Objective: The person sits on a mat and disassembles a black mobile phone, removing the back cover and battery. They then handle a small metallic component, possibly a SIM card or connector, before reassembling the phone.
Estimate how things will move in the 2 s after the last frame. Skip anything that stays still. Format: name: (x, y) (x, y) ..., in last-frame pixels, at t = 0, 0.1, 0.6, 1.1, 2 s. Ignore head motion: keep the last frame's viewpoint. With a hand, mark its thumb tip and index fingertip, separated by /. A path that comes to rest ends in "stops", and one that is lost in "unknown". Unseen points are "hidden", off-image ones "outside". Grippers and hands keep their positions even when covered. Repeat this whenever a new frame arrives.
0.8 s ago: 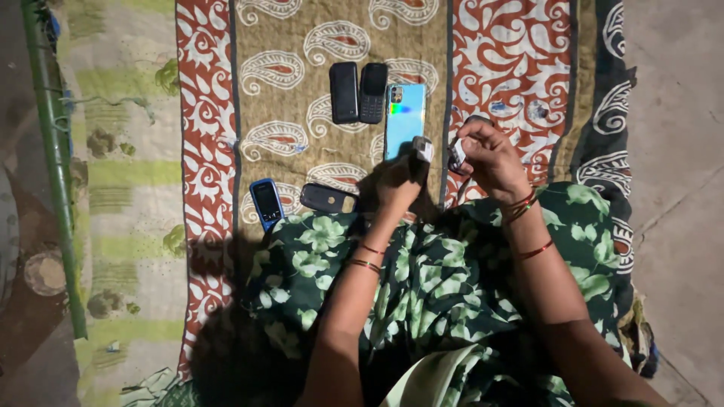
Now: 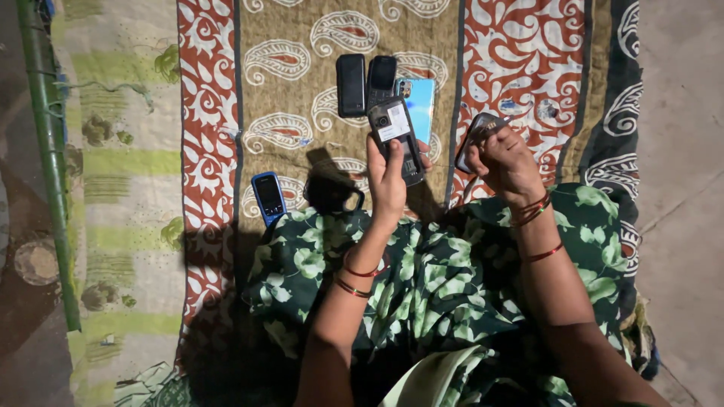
black phone with open back: (397, 140) (397, 140) (412, 135) (417, 143) (426, 141)
small black phone battery: (489, 132) (488, 132) (472, 133) (475, 136) (449, 165)
left hand: (395, 140)/(399, 128) (392, 141)/(400, 126) (437, 166)/(416, 124) (425, 152)/(422, 133) (393, 144)/(429, 132)
right hand: (492, 134)/(481, 144) (490, 135)/(477, 141) (483, 139)/(470, 137) (488, 142)/(472, 139) (471, 162)/(464, 155)

